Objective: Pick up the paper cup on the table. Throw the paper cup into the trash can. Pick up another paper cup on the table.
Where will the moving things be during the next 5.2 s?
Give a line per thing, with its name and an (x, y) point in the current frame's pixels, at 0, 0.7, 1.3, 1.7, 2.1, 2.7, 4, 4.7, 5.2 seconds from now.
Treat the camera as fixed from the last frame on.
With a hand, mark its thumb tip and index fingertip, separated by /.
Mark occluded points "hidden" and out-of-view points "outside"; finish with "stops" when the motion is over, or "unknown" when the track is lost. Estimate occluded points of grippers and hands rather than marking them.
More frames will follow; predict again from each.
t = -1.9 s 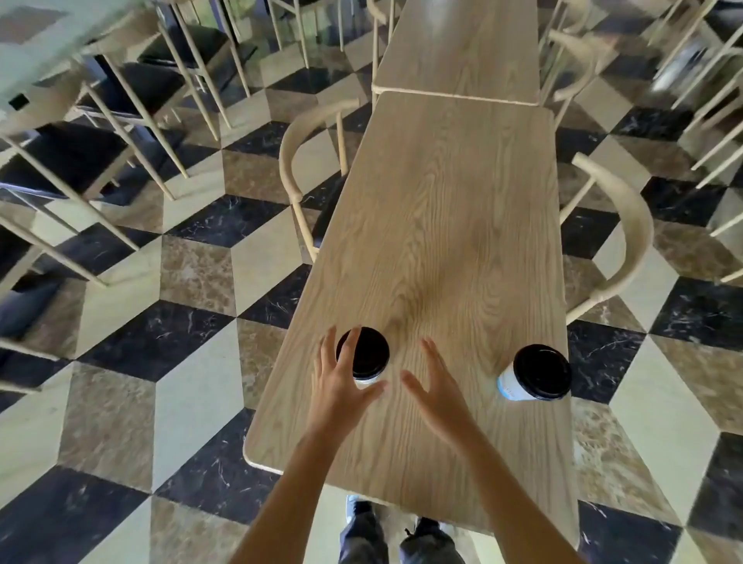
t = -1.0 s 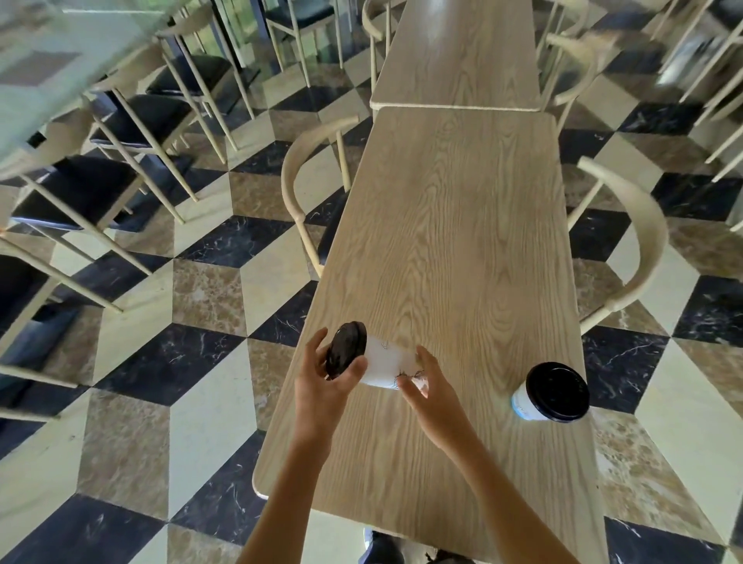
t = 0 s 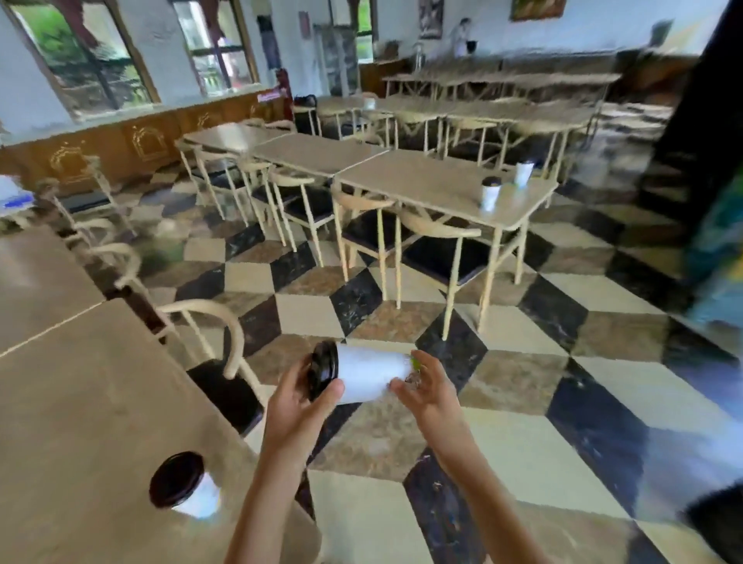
white paper cup with black lid: (362, 373) outside outside outside outside outside outside hidden hidden
left hand: (346, 385)/(329, 360) outside/(739, 316) outside outside outside outside outside outside outside
right hand: (393, 379)/(408, 352) outside outside outside outside outside outside outside outside

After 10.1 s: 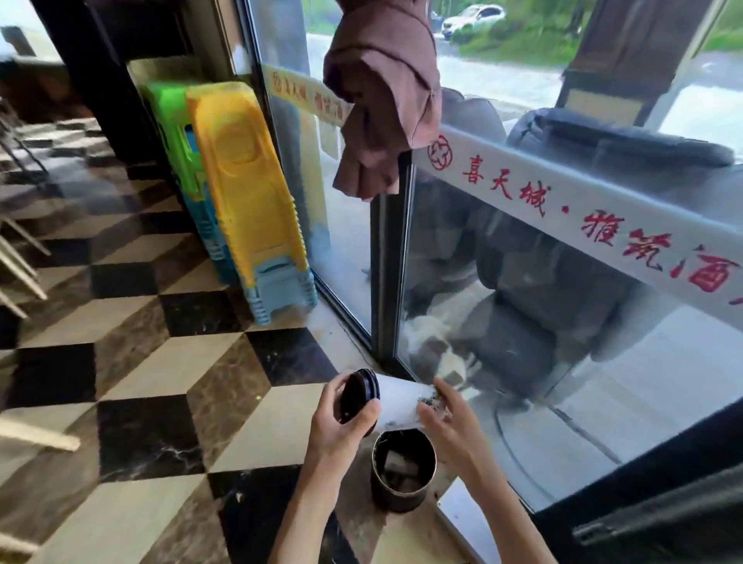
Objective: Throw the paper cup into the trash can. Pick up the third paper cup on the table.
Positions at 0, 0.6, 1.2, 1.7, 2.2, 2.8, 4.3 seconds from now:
white paper cup with black lid: (389, 402) (414, 367) (398, 456) (401, 464) (401, 464) hidden hidden
left hand: (380, 405)/(359, 374) (411, 353)/(397, 337) (393, 436)/(384, 428) (392, 448)/(382, 441) (393, 345)/(382, 336) (324, 185)/(296, 166) outside
right hand: (417, 405)/(433, 381) (433, 359)/(442, 352) (412, 442)/(421, 440) (413, 454)/(423, 451) (416, 352)/(425, 345) (374, 179)/(381, 165) outside

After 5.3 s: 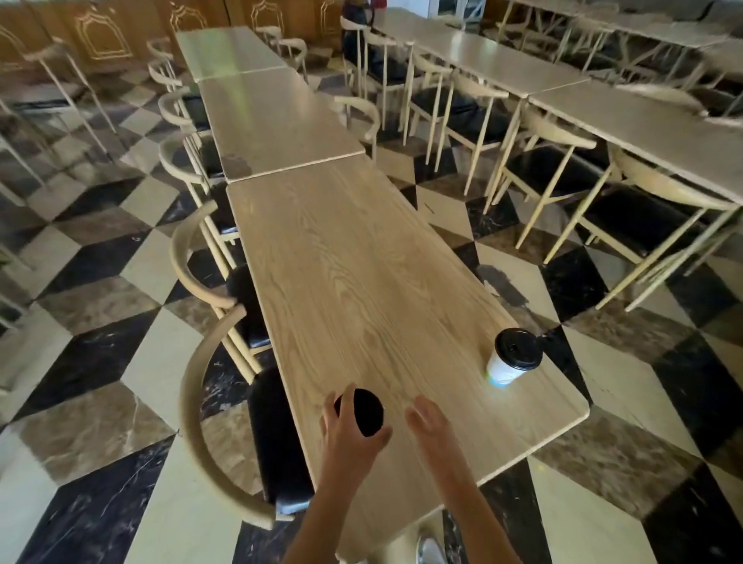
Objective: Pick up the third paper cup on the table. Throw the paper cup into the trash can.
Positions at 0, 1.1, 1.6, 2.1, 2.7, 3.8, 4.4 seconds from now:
white paper cup with black lid: (360, 413) (485, 379) outside hidden hidden outside hidden
left hand: (393, 425)/(354, 381) (486, 384)/(471, 340) outside unknown
right hand: (407, 409)/(416, 393) (512, 399)/(533, 388) outside unknown

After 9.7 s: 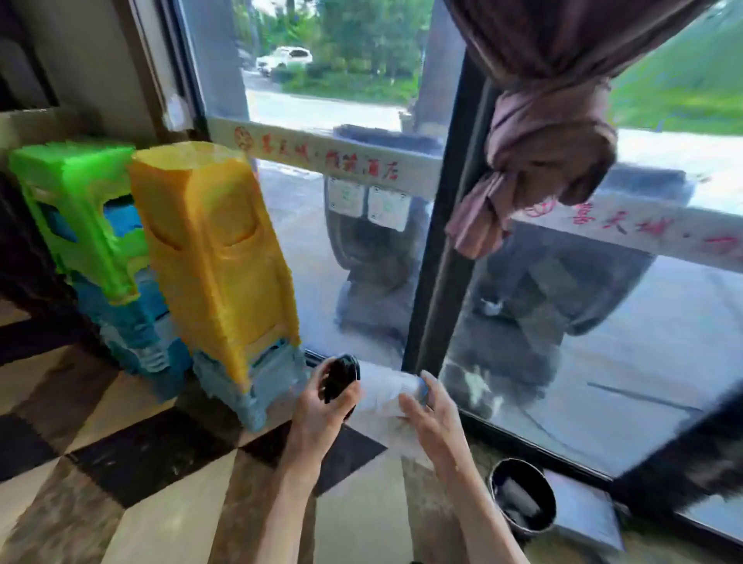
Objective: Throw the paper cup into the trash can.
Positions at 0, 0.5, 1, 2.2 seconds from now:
white paper cup with black lid and blue base: (371, 388) (579, 374) (630, 383) (535, 487)
left hand: (362, 387)/(352, 367) (584, 353)/(559, 334) (631, 359)/(617, 350) (529, 467)/(518, 458)
right hand: (398, 396)/(417, 373) (604, 384)/(625, 384) (651, 392)/(672, 400) (548, 496)/(560, 502)

